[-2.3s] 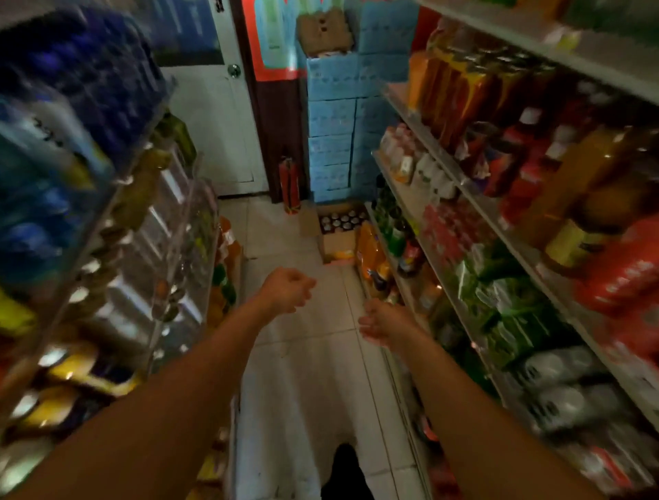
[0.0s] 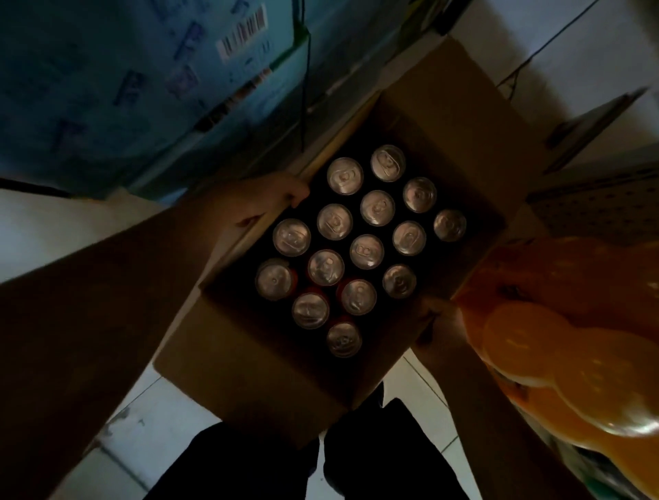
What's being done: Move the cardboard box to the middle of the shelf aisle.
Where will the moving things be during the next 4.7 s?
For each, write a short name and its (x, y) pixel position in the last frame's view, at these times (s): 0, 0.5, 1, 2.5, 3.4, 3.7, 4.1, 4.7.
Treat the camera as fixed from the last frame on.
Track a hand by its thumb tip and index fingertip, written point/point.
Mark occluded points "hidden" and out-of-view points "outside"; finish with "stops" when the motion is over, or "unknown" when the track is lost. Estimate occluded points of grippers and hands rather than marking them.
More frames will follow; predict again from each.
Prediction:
open cardboard box: (355, 247) (328, 483) hidden outside outside outside outside outside
right hand: (410, 309)/(406, 293) outside/(491, 490) unknown

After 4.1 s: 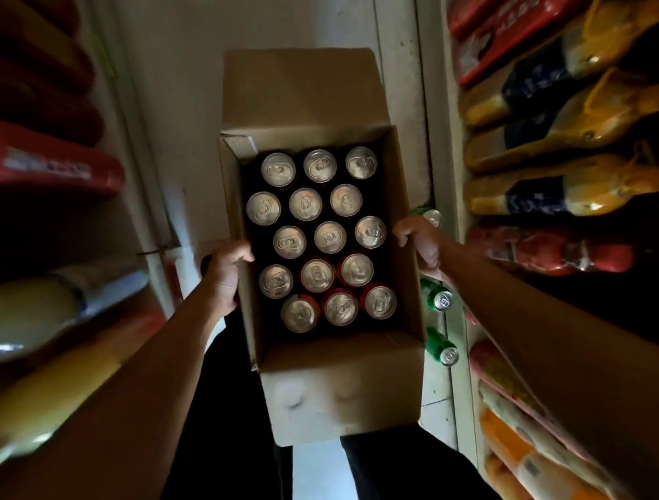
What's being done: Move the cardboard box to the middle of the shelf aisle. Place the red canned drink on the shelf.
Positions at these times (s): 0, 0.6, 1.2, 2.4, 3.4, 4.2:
open cardboard box: (321, 242) (336, 255) (337, 258) (350, 303) (348, 311) hidden
red drink can: (360, 162) (360, 162) (360, 162) (360, 162) (371, 222) outside
left hand: (258, 257)/(251, 256) (285, 275)/(283, 269) (279, 268)/(264, 283) (290, 312)/(266, 311) (285, 253)/(273, 202) unknown
right hand: (401, 247)/(408, 239) (405, 268)/(413, 266) (404, 278)/(407, 279) (420, 317)/(439, 304) (368, 229)/(389, 226) unknown

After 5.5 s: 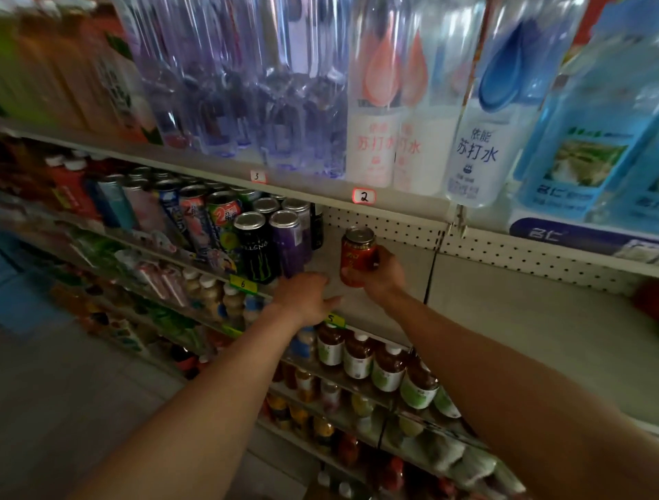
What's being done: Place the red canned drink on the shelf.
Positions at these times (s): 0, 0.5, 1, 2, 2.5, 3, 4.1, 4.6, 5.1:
red drink can: (357, 257) (348, 233) (347, 224) hidden hidden hidden (352, 226) stops
red drink can: outside outside outside outside outside outside (383, 275) (385, 259) (383, 245)
left hand: (342, 295)/(327, 283) (337, 297)/(322, 287) (336, 297)/(323, 293) outside outside outside (386, 327)/(353, 273) (366, 309)/(350, 303) (364, 308)/(351, 298)
right hand: (341, 270)/(363, 251) (336, 259)/(355, 243) (338, 228)/(359, 226) outside outside outside (368, 292)/(384, 255) (376, 271)/(388, 246) (376, 268)/(389, 253)

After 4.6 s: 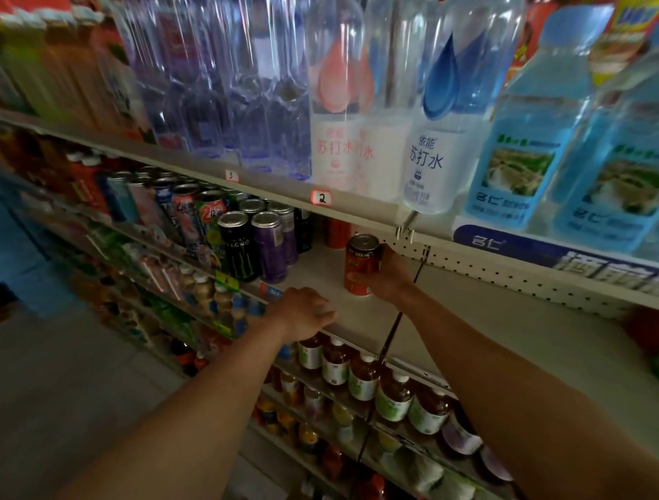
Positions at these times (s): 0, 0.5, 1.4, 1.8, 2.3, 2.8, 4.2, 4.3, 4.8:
red drink can: (361, 265) (365, 251) (364, 237) stops
red drink can: outside outside outside outside outside outside (357, 284) (366, 280) (386, 265)
left hand: (338, 313)/(327, 307) (336, 311)/(328, 302) (329, 307)/(330, 300) (260, 377)/(260, 368) outside outside (367, 323)/(354, 292) (376, 317)/(364, 290) (370, 316)/(344, 285)
right hand: (352, 276)/(367, 252) (355, 273)/(371, 260) (355, 249)/(370, 245) (287, 345)/(286, 345) outside outside (341, 303)/(365, 262) (349, 304)/(374, 267) (374, 278)/(390, 260)

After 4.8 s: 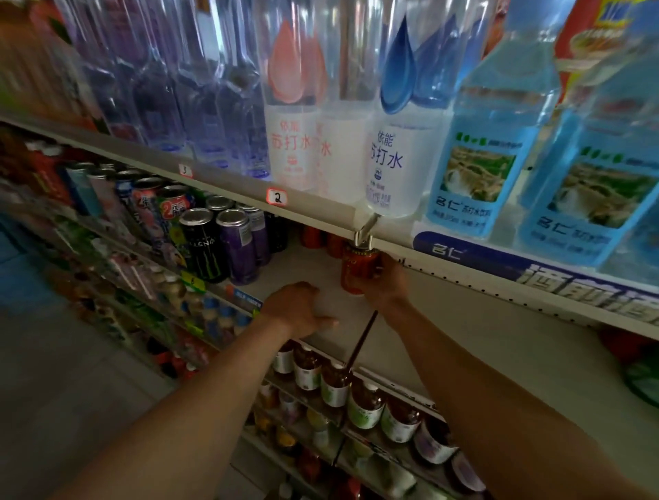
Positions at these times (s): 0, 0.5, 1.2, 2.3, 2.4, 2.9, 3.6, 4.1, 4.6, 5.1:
red drink can: (359, 268) (371, 255) (369, 248) stops
red drink can: hidden hidden hidden outside outside outside (240, 321) (295, 265) (299, 253) (301, 239)
left hand: (340, 321)/(316, 288) (336, 319)/(320, 286) (325, 309)/(320, 287) outside outside outside (257, 360)/(236, 318) (302, 299)/(296, 268) (275, 309)/(266, 302) (277, 310)/(270, 303)
right hand: (346, 282)/(364, 263) (368, 267)/(380, 257) (361, 265)/(377, 251) outside outside outside (205, 356)/(236, 313) (279, 299)/(298, 262) (286, 273)/(307, 249) (284, 266)/(308, 252)

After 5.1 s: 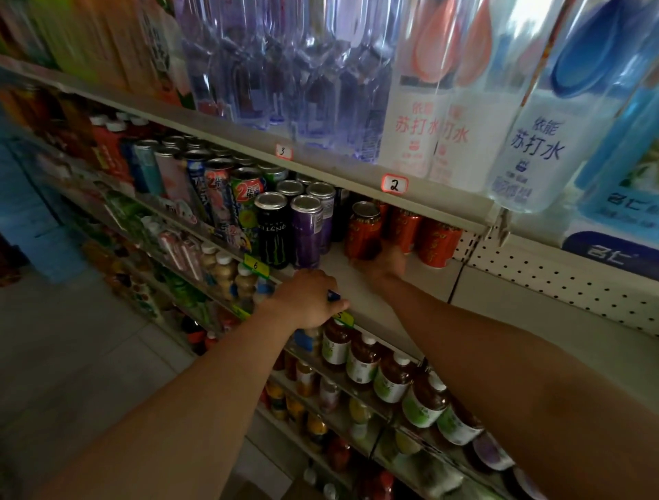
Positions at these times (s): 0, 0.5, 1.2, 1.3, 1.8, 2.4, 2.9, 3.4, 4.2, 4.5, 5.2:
red drink can: outside outside outside outside outside outside (310, 297) (377, 269) (395, 244) (393, 243) hidden
left hand: (348, 301)/(336, 293) (349, 301)/(335, 290) outside outside outside outside (323, 355)/(306, 293) (384, 304)/(375, 274) (374, 312)/(353, 300) (372, 314)/(354, 301) outside
right hand: (347, 256)/(370, 243) (345, 249)/(370, 245) outside outside outside (240, 497)/(232, 495) (303, 337)/(313, 303) (367, 294)/(384, 271) (383, 265)/(399, 252) (384, 262)/(398, 251) outside

